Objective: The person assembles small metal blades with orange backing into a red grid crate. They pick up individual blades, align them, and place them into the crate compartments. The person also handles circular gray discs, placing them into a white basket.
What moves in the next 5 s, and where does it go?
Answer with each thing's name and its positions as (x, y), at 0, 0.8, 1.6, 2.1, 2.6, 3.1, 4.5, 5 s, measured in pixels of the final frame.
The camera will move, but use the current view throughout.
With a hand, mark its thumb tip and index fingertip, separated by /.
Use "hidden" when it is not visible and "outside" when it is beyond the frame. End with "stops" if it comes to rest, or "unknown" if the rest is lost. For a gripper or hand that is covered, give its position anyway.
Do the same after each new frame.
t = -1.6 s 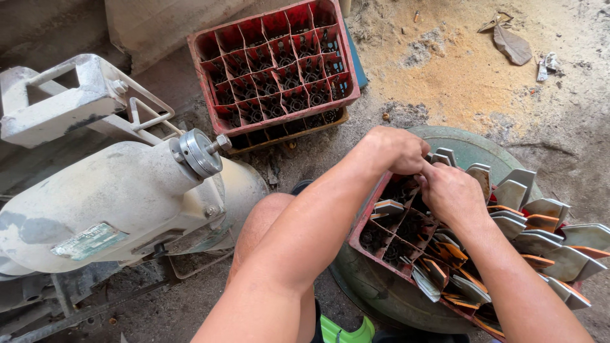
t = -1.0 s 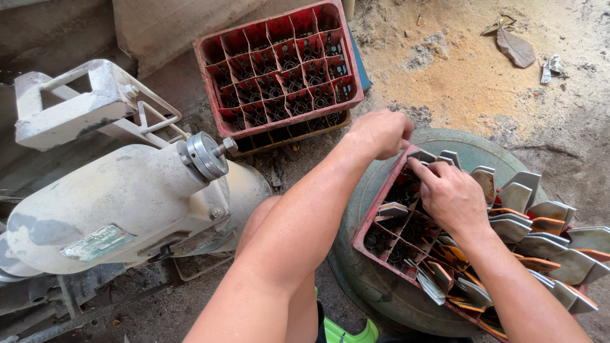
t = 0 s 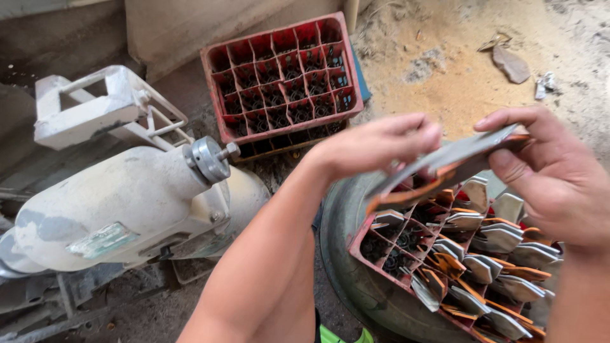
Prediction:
gray metal blade: (446, 157) (437, 144) (456, 157) (457, 158) (453, 162) (464, 169) (481, 184) (391, 110)
orange backing blade: (446, 179) (526, 197) (468, 162) (468, 161) (461, 166) (470, 172) (487, 193) (394, 110)
left hand: (428, 139)/(428, 147) (435, 154)/(444, 128) (446, 171)/(451, 149) (449, 174)/(454, 155) (454, 174)/(460, 160) (459, 206)/(470, 184) (455, 173)/(451, 225) (380, 107)/(406, 118)
right hand: (487, 153)/(482, 122) (525, 135)/(552, 94) (490, 130)/(480, 96) (486, 133)/(478, 99) (452, 175)/(496, 83) (453, 182)/(504, 89) (559, 97)/(503, 161) (421, 164)/(420, 151)

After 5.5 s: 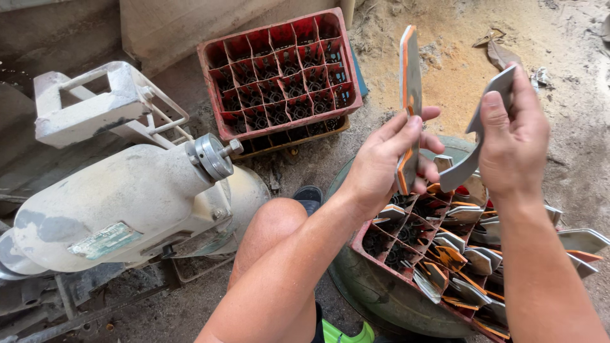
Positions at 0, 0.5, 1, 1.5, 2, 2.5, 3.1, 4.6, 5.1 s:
gray metal blade: (403, 110) (457, 119) (470, 139) (470, 139) (468, 143) (470, 150) (484, 153) (488, 166) hidden
orange backing blade: (411, 110) (462, 121) (479, 141) (478, 144) (475, 147) (477, 153) (494, 158) (491, 169) hidden
gray metal blade: (479, 129) (487, 143) (487, 142) (484, 144) (480, 147) (481, 154) (498, 160) (493, 172) hidden
left hand: (415, 117)/(437, 109) (448, 146)/(455, 137) (459, 156)/(463, 146) (462, 157)/(465, 147) (465, 160)/(465, 153) (466, 165)/(468, 158) (479, 188)/(480, 171) (461, 160)/(470, 199) (438, 144)/(430, 144)
right hand: (486, 101)/(499, 69) (505, 123)/(509, 77) (487, 128)/(492, 86) (486, 127)/(487, 89) (488, 127)/(487, 90) (466, 173)/(510, 75) (509, 164)/(526, 75) (549, 159)/(511, 138) (439, 182)/(430, 167)

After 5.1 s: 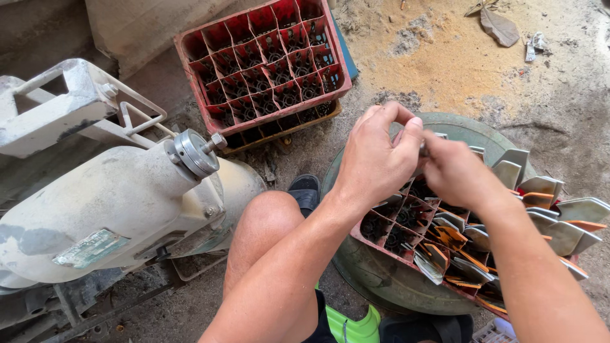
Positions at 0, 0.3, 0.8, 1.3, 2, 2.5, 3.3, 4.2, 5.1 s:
gray metal blade: hidden hidden hidden hidden hidden hidden hidden (536, 224) (542, 238)
orange backing blade: hidden hidden hidden hidden hidden hidden hidden (560, 245) (588, 257)
left hand: (415, 121)/(408, 122) (420, 124)/(415, 128) (426, 132)/(418, 136) (429, 137)/(421, 141) (438, 144)/(427, 147) (431, 141)/(421, 145) (433, 143)/(424, 140) (523, 250)/(530, 240) (534, 255)/(532, 236)
right hand: (424, 161)/(414, 146) (407, 171)/(396, 168) (454, 155)/(449, 142) (434, 171)/(437, 137) (434, 176)/(428, 158) (452, 170)/(453, 166) (415, 161)/(415, 151) (598, 221)/(578, 199) outside

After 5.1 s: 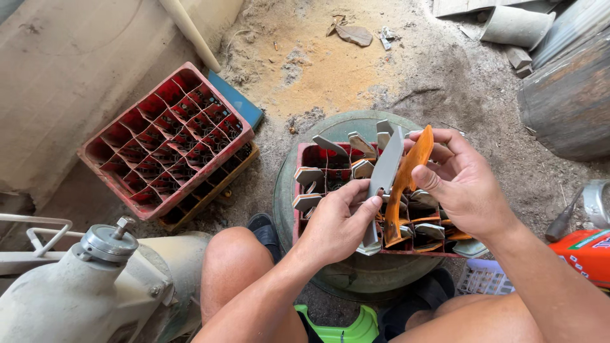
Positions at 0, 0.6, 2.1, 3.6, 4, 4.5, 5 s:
gray metal blade: (381, 183) (387, 183) (391, 194) (235, 164) (280, 154) (354, 181) (363, 180)
orange backing blade: (404, 181) (397, 185) (401, 195) (240, 162) (285, 155) (357, 181) (369, 181)
gray metal blade: (330, 146) (330, 146) (330, 146) (316, 143) (360, 132) (384, 187) (377, 183)
left hand: (378, 199)/(380, 184) (383, 201)/(386, 185) (390, 215)/(393, 207) (236, 164)/(264, 157) (278, 161)/(286, 165) (354, 187)/(361, 177) (364, 188)/(369, 182)
right hand: (418, 171)/(414, 138) (397, 175)/(392, 142) (405, 164)/(391, 145) (319, 140)/(322, 136) (338, 106)/(346, 88) (380, 170)/(375, 132) (375, 167)/(368, 136)

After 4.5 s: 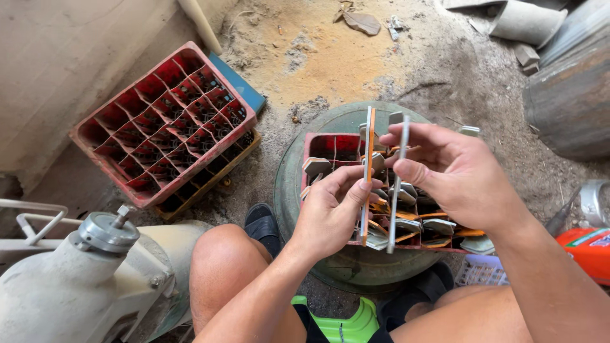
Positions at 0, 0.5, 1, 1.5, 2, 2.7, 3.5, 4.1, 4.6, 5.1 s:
gray metal blade: (366, 176) (374, 176) (375, 176) (376, 176) (377, 178) (386, 175) (411, 191) (385, 195) (318, 110) (320, 142)
orange backing blade: (370, 176) (381, 177) (382, 177) (383, 178) (385, 179) (392, 176) (420, 193) (389, 196) (317, 106) (317, 140)
gray metal blade: (398, 183) (389, 179) (387, 179) (387, 179) (389, 180) (396, 177) (424, 194) (392, 197) (315, 102) (315, 138)
left hand: (367, 182)/(373, 172) (377, 183)/(380, 177) (374, 185)/(376, 179) (375, 186)/(377, 178) (377, 187)/(382, 179) (388, 196)/(394, 186) (398, 199)/(409, 207) (370, 185)/(388, 227) (395, 246)/(388, 254) (393, 265)/(380, 263)
right hand: (398, 166)/(392, 126) (392, 162)/(385, 130) (387, 162)/(379, 129) (387, 162)/(379, 128) (389, 156)/(381, 129) (393, 149)/(387, 119) (473, 84)/(437, 151) (414, 129)/(373, 164) (321, 108)/(315, 99) (332, 98)/(331, 88)

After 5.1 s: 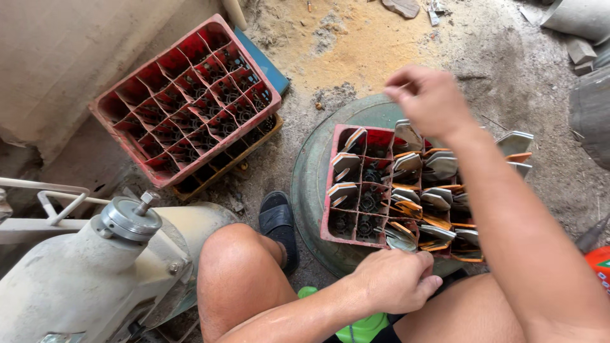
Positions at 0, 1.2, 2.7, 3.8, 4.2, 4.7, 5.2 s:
gray blade with orange backing: hidden (413, 249) (421, 233) (455, 276) (460, 276) (445, 274) (444, 279)
left hand: (436, 284)/(419, 278) (404, 242)/(404, 236) (410, 236)/(413, 230) (446, 285)/(436, 268) (445, 296)/(442, 273) (433, 293)/(430, 274) (432, 295)/(430, 283)
right hand: (388, 94)/(388, 82) (413, 264)/(425, 254) (400, 240)/(421, 233) (461, 287)/(513, 230) (464, 290)/(523, 233) (463, 272)/(487, 223) (440, 269)/(499, 226)

